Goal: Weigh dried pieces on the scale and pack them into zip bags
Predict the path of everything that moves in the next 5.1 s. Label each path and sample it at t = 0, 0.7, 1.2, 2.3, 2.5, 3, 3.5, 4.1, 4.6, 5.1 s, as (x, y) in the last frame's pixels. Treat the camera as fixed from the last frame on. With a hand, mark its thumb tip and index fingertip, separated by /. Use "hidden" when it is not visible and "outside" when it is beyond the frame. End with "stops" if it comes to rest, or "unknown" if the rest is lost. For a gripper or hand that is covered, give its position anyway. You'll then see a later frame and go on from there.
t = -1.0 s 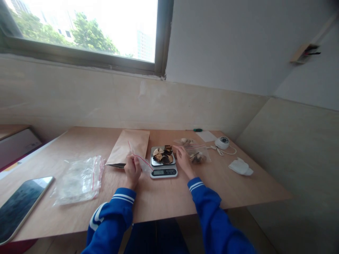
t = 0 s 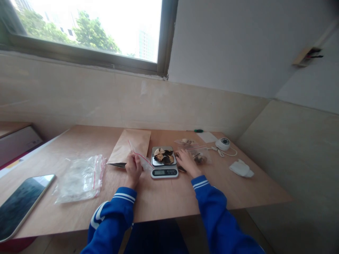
curled brown dried peel piece: hidden hidden hidden hidden hidden hidden hidden (170, 151) (169, 151) (182, 165)
right hand: (177, 156)/(175, 155) (171, 146)/(168, 146) (192, 159)/(189, 159) (185, 162)/(182, 163) (180, 167)/(180, 164) (182, 165)/(181, 166) (173, 143)/(174, 145) (171, 146)/(172, 148) (169, 149)/(171, 150) (178, 154)/(181, 157)

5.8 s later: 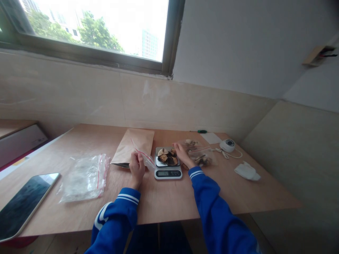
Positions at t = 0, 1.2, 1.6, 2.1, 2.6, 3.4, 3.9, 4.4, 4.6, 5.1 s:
clear zip bag with red seal: (144, 157) (144, 157) (145, 158) (145, 158) (145, 158) (144, 157) (144, 158) (144, 157) (146, 159) (152, 164)
left hand: (139, 154)/(140, 158) (139, 155)/(140, 159) (140, 154)/(140, 159) (140, 155)/(140, 158) (140, 154)/(140, 158) (139, 155)/(139, 158) (139, 155)/(140, 158) (139, 155)/(139, 159) (141, 156)/(142, 159) (147, 159)/(146, 164)
right hand: (175, 143)/(172, 145) (179, 159)/(179, 154) (183, 156)/(180, 154) (182, 161)/(179, 154) (179, 158)/(180, 156) (188, 158)/(184, 158) (187, 159)/(183, 159) (187, 159)/(183, 159) (185, 158)/(181, 157) (153, 159)/(154, 163)

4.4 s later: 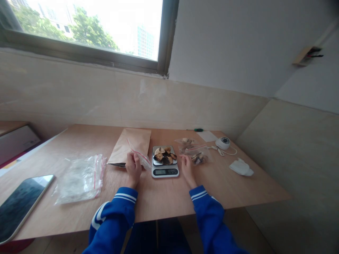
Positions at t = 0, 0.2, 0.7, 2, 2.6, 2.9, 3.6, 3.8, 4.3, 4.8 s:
clear zip bag with red seal: (141, 157) (143, 158) (149, 163) (145, 157) (148, 160) (147, 161) (144, 160) (144, 160) (145, 162) (146, 165)
bunch of dark dried peels: (167, 158) (167, 158) (167, 158) (169, 155) (157, 146) (146, 156) (144, 167) (143, 167) (145, 167) (146, 170)
bunch of tan dried peels: (160, 154) (160, 154) (160, 154) (160, 154) (160, 154) (160, 154) (160, 154) (161, 153) (152, 147) (147, 155)
left hand: (135, 154)/(136, 158) (138, 156)/(139, 159) (144, 159)/(143, 163) (135, 156)/(135, 163) (138, 157)/(138, 164) (136, 157)/(137, 163) (134, 156)/(136, 162) (134, 156)/(136, 162) (136, 156)/(138, 162) (140, 158)/(141, 163)
right hand: (184, 157)/(180, 158) (181, 156)/(177, 155) (149, 158)/(151, 162) (169, 157)/(170, 155) (155, 146)/(156, 146) (157, 142)/(155, 142) (158, 157)/(158, 150) (162, 157)/(159, 150) (148, 149)/(147, 146) (141, 158)/(147, 161)

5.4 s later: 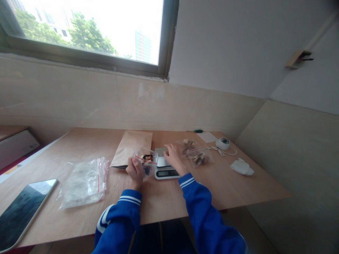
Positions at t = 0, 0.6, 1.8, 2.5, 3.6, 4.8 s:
clear zip bag with red seal: (146, 164) (146, 164) (162, 170) (167, 174) stops
bunch of dark dried peels: (147, 169) (147, 169) (156, 172) (160, 179) stops
bunch of tan dried peels: (147, 158) (147, 158) (165, 173) (171, 177) stops
small orange-brown dried peel piece: (166, 152) (150, 147) hidden hidden hidden hidden
left hand: (133, 159)/(136, 165) (134, 158)/(137, 164) (148, 161)/(148, 164) (154, 164)/(154, 167) stops
right hand: (165, 151)/(162, 147) (149, 145)/(149, 144) (172, 164)/(171, 161) (184, 165)/(181, 165) (185, 168)/(181, 168) (181, 169)/(179, 167)

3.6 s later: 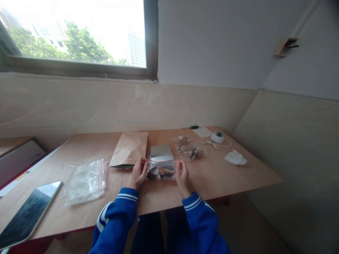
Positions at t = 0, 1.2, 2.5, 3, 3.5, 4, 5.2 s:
left hand: (148, 163)/(147, 163) (149, 162)/(149, 162) (155, 164)/(153, 165) (154, 164)/(153, 165) (156, 165)/(156, 164) stops
right hand: (178, 163)/(175, 163) (174, 164)/(173, 162) (171, 164)/(170, 164) (172, 163)/(172, 162) (169, 165)/(169, 161) (169, 165)/(168, 167) (161, 164)/(159, 167)

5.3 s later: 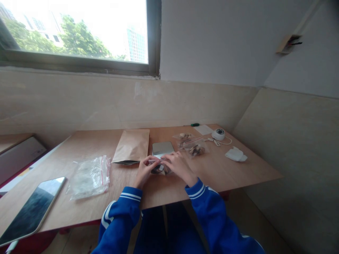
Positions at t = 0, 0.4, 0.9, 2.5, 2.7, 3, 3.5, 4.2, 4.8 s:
clear zip bag with red seal: (160, 168) (162, 168) (182, 170) (193, 150) stops
brown kraft paper pouch: (132, 146) (132, 146) (132, 146) (140, 147) stops
bunch of dark dried peels: (157, 170) (157, 171) (177, 174) (190, 153) stops
bunch of tan dried peels: (164, 170) (166, 170) (187, 171) (197, 151) stops
few brown dried peel pieces: hidden hidden hidden hidden hidden hidden hidden (170, 148) (162, 148)
left hand: (160, 161)/(159, 161) (158, 160)/(157, 162) (156, 161)/(158, 166) (133, 146)/(135, 144) (137, 152)/(139, 149) (136, 152)/(138, 148) (136, 150)/(137, 147) (129, 146)/(128, 144) (128, 147)/(128, 145)
right hand: (162, 161)/(162, 161) (166, 160)/(167, 162) (189, 158)/(186, 161) (144, 163)/(144, 166) (140, 154)/(138, 153) (137, 154)/(135, 152) (146, 156)/(140, 156) (171, 148)/(172, 143) (160, 153)/(159, 149)

